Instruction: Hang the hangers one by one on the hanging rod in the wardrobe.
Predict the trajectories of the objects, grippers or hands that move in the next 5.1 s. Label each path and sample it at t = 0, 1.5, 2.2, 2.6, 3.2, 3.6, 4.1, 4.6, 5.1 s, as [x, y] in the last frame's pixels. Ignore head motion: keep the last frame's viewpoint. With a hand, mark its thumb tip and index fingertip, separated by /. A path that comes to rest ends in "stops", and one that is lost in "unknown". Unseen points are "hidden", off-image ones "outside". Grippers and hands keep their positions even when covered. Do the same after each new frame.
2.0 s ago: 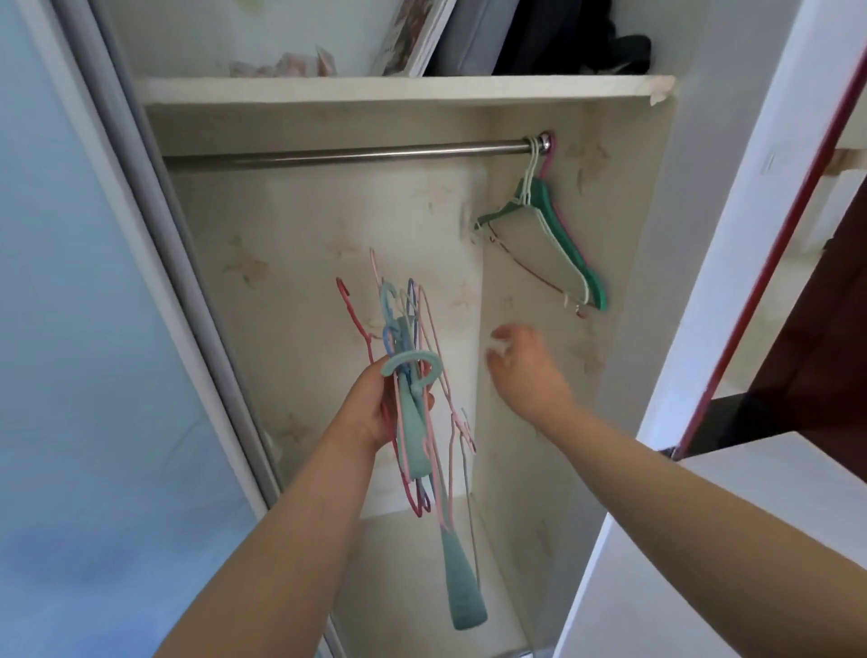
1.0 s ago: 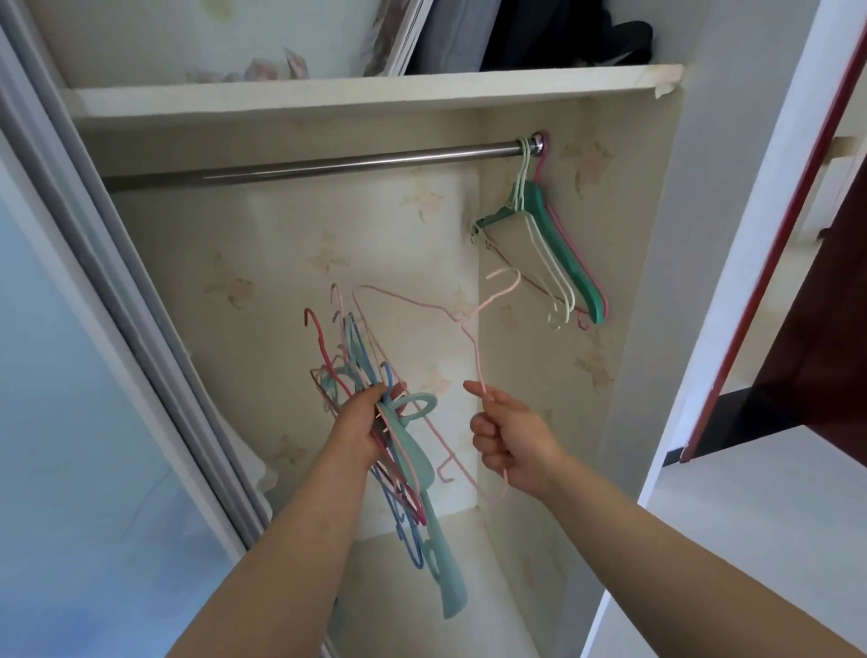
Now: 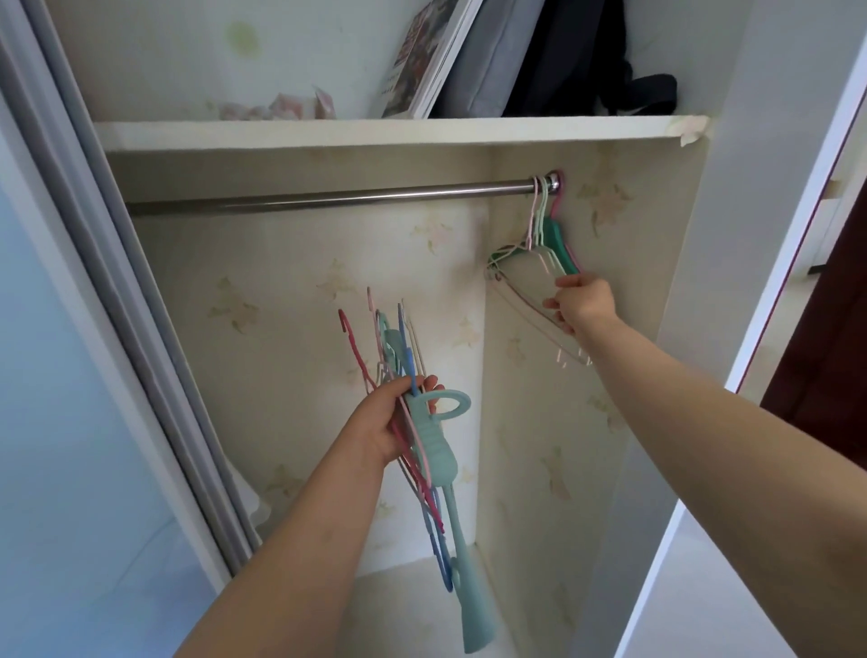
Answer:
bunch of colorful hangers: [417, 427] [391, 464] [407, 442] [410, 444] [392, 457] [387, 466] [390, 457] [378, 436] [408, 421]
pale pink wire hanger: [539, 292] [562, 303] [562, 303] [562, 303] [562, 303] [562, 303] [562, 303] hidden hidden
cream wire hanger: hidden [492, 426] [533, 291] [545, 305] [545, 305] [545, 305] [545, 305] hidden hidden
wide mint plastic hanger: [450, 516] [456, 534] [468, 521] [488, 512] [464, 452] [525, 414] [495, 489] [518, 316] [533, 270]
blue hanger: [431, 488] [403, 524] [433, 496] [454, 510] [456, 482] [444, 491] [433, 502] [430, 485] [450, 500]
wide mint plastic hanger: [423, 427] [391, 450] [414, 431] [421, 436] [406, 450] [399, 451] [404, 448] [392, 424] [419, 411]
red wire hanger: [396, 437] [370, 475] [388, 451] [396, 456] [380, 472] [377, 481] [376, 465] [371, 448] [398, 436]
left hand: [425, 382]/[429, 382] [380, 418]/[389, 420] [397, 385]/[399, 389] [399, 397]/[410, 384] [381, 413]/[388, 416] [372, 423]/[378, 418] [383, 400]/[388, 399] [371, 387]/[379, 387] [410, 367]/[410, 369]
right hand: [570, 300]/[558, 284] [547, 443]/[532, 437] [563, 294]/[557, 277] [541, 353]/[548, 331] [524, 469]/[521, 483] [544, 436]/[569, 459] [530, 471]/[564, 478] [547, 332]/[546, 351] [545, 282]/[545, 283]

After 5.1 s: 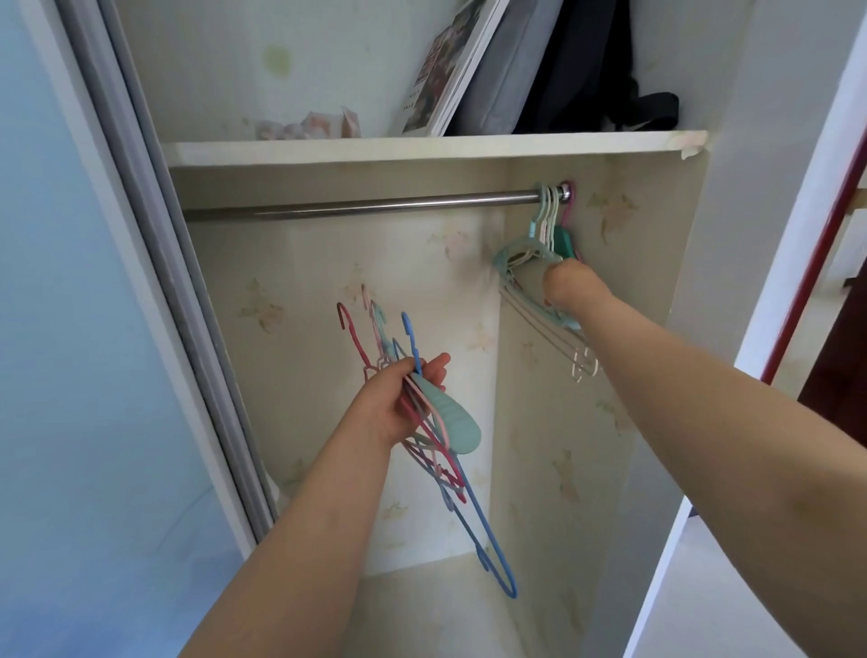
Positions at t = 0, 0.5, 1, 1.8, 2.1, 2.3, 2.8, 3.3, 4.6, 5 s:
bunch of colorful hangers: [420, 414] [427, 409] [397, 425] [403, 432] [415, 422] [422, 417] [423, 413] [401, 437] [395, 436] [395, 424]
blue hanger: [458, 488] [478, 484] [454, 429] [518, 279] [544, 292] [537, 288] [534, 312] stops
wide mint plastic hanger: [431, 404] [444, 410] [415, 419] [414, 439] [429, 435] [434, 424] [450, 400] [474, 414] [502, 274] [533, 278]
pink wire hanger: hidden hidden hidden [393, 419] [407, 418] [412, 410] [423, 410] [401, 431] [401, 427] [406, 420]
red wire hanger: [410, 427] [425, 426] [388, 434] [394, 443] [404, 435] [411, 435] [412, 433] [394, 444] [386, 444] [389, 438]
left hand: [423, 363]/[423, 364] [430, 364]/[440, 364] [397, 374]/[409, 374] [405, 379]/[417, 383] [417, 367]/[435, 369] [423, 360]/[441, 361] [441, 374]/[457, 373] [407, 391]/[413, 394] [410, 394]/[419, 385] [409, 383]/[414, 369]
right hand: [554, 286]/[554, 287] [456, 378]/[464, 428] [520, 435]/[515, 453] [575, 285]/[559, 266] [605, 302]/[589, 273] [578, 316]/[594, 284] [466, 453]/[486, 458] [519, 419]/[540, 456] [541, 262]/[543, 293] [554, 291]/[573, 301]

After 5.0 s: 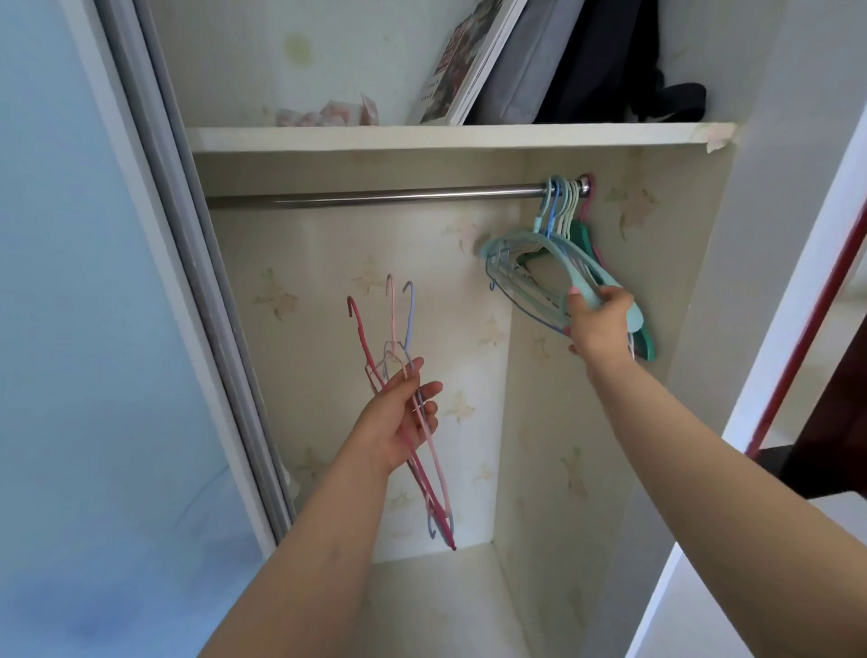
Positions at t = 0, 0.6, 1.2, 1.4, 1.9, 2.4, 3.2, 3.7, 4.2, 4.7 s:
bunch of colorful hangers: [406, 414] [426, 426] [402, 467] [393, 480] [398, 477] [384, 432] [352, 439] [369, 445] [387, 403] [399, 406]
lavender wire hanger: [417, 414] [447, 426] [470, 402] [461, 378] [492, 426] [520, 442] [512, 479] [486, 369] [507, 288] [541, 294]
pink wire hanger: [417, 410] [431, 419] [415, 462] [420, 473] [422, 472] [378, 422] [348, 431] [376, 448] [408, 378] [408, 392]
red wire hanger: [400, 427] [419, 440] [401, 481] [386, 488] [398, 483] [386, 440] [347, 447] [365, 452] [378, 417] [397, 416]
left hand: [421, 374]/[426, 360] [438, 386]/[443, 378] [411, 427]/[414, 422] [406, 431]/[421, 421] [415, 436]/[422, 436] [410, 413]/[414, 422] [372, 401]/[383, 408] [378, 416]/[380, 421] [400, 384]/[407, 376] [414, 379]/[422, 366]
right hand: [570, 286]/[589, 296] [464, 469]/[455, 489] [509, 452]/[490, 453] [498, 445]/[483, 450] [491, 443]/[487, 449] [491, 449]/[486, 451] [487, 493]/[485, 497] [510, 396]/[490, 391] [547, 312]/[525, 307] [571, 345]/[574, 347]

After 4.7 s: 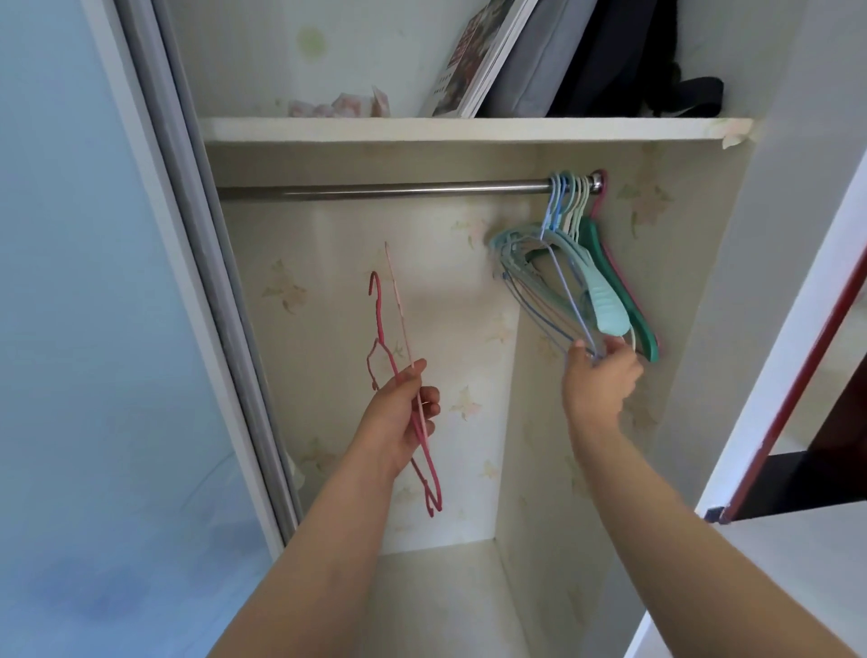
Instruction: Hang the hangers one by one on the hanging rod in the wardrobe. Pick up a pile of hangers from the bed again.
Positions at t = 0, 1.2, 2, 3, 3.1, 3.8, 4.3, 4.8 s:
lavender wire hanger: [549, 292] [516, 285] [516, 285] [516, 285] [516, 285] [516, 285] hidden hidden
pink wire hanger: [413, 387] [482, 305] [527, 304] [511, 298] [511, 298] [511, 298] hidden hidden
red wire hanger: [401, 410] [381, 372] [440, 357] [509, 299] [510, 295] [515, 303] hidden hidden
left hand: [419, 374]/[427, 361] [400, 364]/[413, 359] [456, 340]/[471, 334] [456, 332]/[471, 337] [460, 334]/[474, 341] [648, 570]/[665, 592] unknown
right hand: [578, 344]/[581, 345] [541, 326]/[540, 354] [610, 336]/[636, 338] [568, 321]/[567, 336] [582, 312]/[577, 333] outside unknown

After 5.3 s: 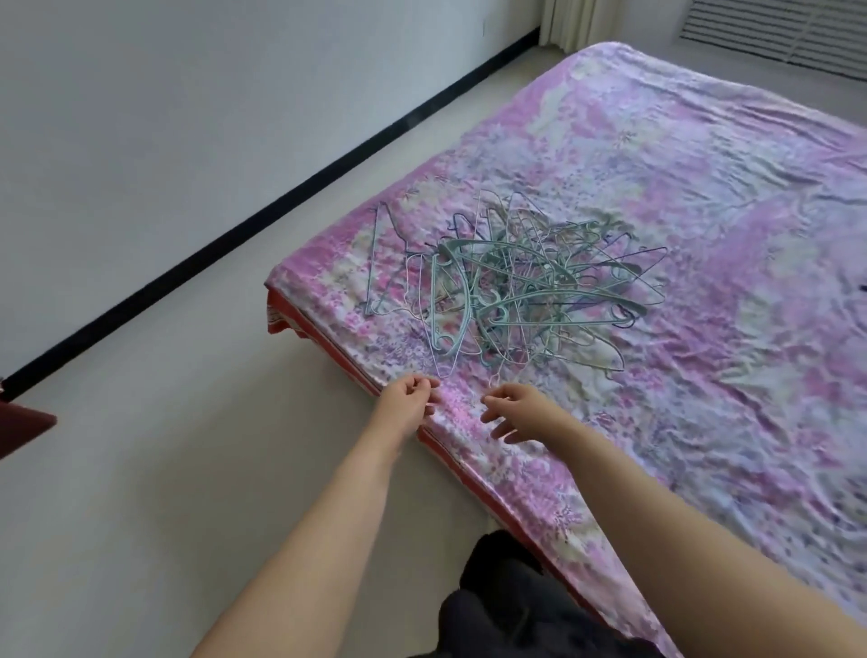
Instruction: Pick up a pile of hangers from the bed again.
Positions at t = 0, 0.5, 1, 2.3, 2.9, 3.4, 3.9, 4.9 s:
tangled bunch of mostly green hangers: [454, 296] [454, 296] [454, 296] [442, 307] [457, 264] [451, 219] [477, 232] [433, 209]
left hand: [424, 382]/[439, 387] [435, 299]/[442, 307] [415, 272]/[402, 270] [445, 302]/[448, 300] [457, 251]/[464, 249] [456, 196]/[456, 203] [486, 186]/[493, 202] [437, 137]/[439, 161]
right hand: [484, 398]/[484, 406] [499, 320]/[501, 331] [447, 286]/[456, 285] [452, 305]/[460, 304] [457, 257]/[460, 260] [451, 202]/[455, 208] [470, 220]/[468, 215] [524, 161]/[495, 196]

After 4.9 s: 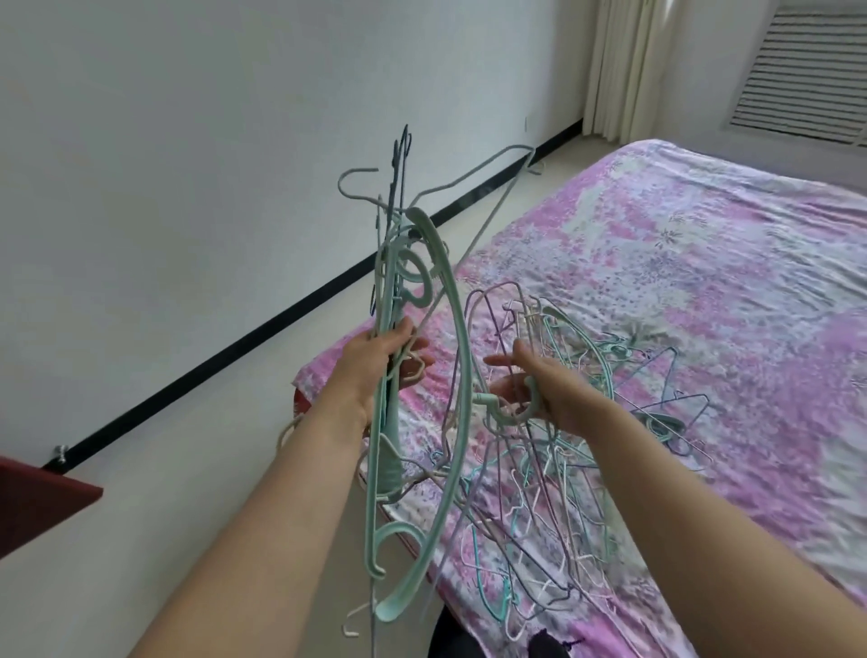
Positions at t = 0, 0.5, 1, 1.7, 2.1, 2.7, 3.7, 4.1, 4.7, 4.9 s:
tangled bunch of mostly green hangers: [413, 387] [404, 342] [385, 350] [433, 373] [414, 389] [447, 434] [430, 448] [373, 435] [273, 470] [262, 509]
small bunch of teal and white hangers: hidden hidden hidden hidden hidden hidden hidden [540, 543] [519, 531] [539, 502]
left hand: [413, 324]/[420, 340] [392, 283]/[394, 299] [371, 287]/[372, 298] [422, 350]/[442, 352] [412, 350]/[444, 367] [437, 391]/[437, 425] [434, 399]/[436, 412] [376, 395]/[370, 403] [278, 446]/[289, 449] [267, 482]/[279, 486]
right hand: [513, 343]/[486, 368] [521, 306]/[518, 320] [529, 436]/[522, 420] [480, 308]/[487, 300] [444, 366]/[450, 349] [491, 362]/[482, 364] [411, 464]/[423, 395] [547, 442]/[535, 437] [506, 567]/[503, 558] [508, 515]/[503, 503]

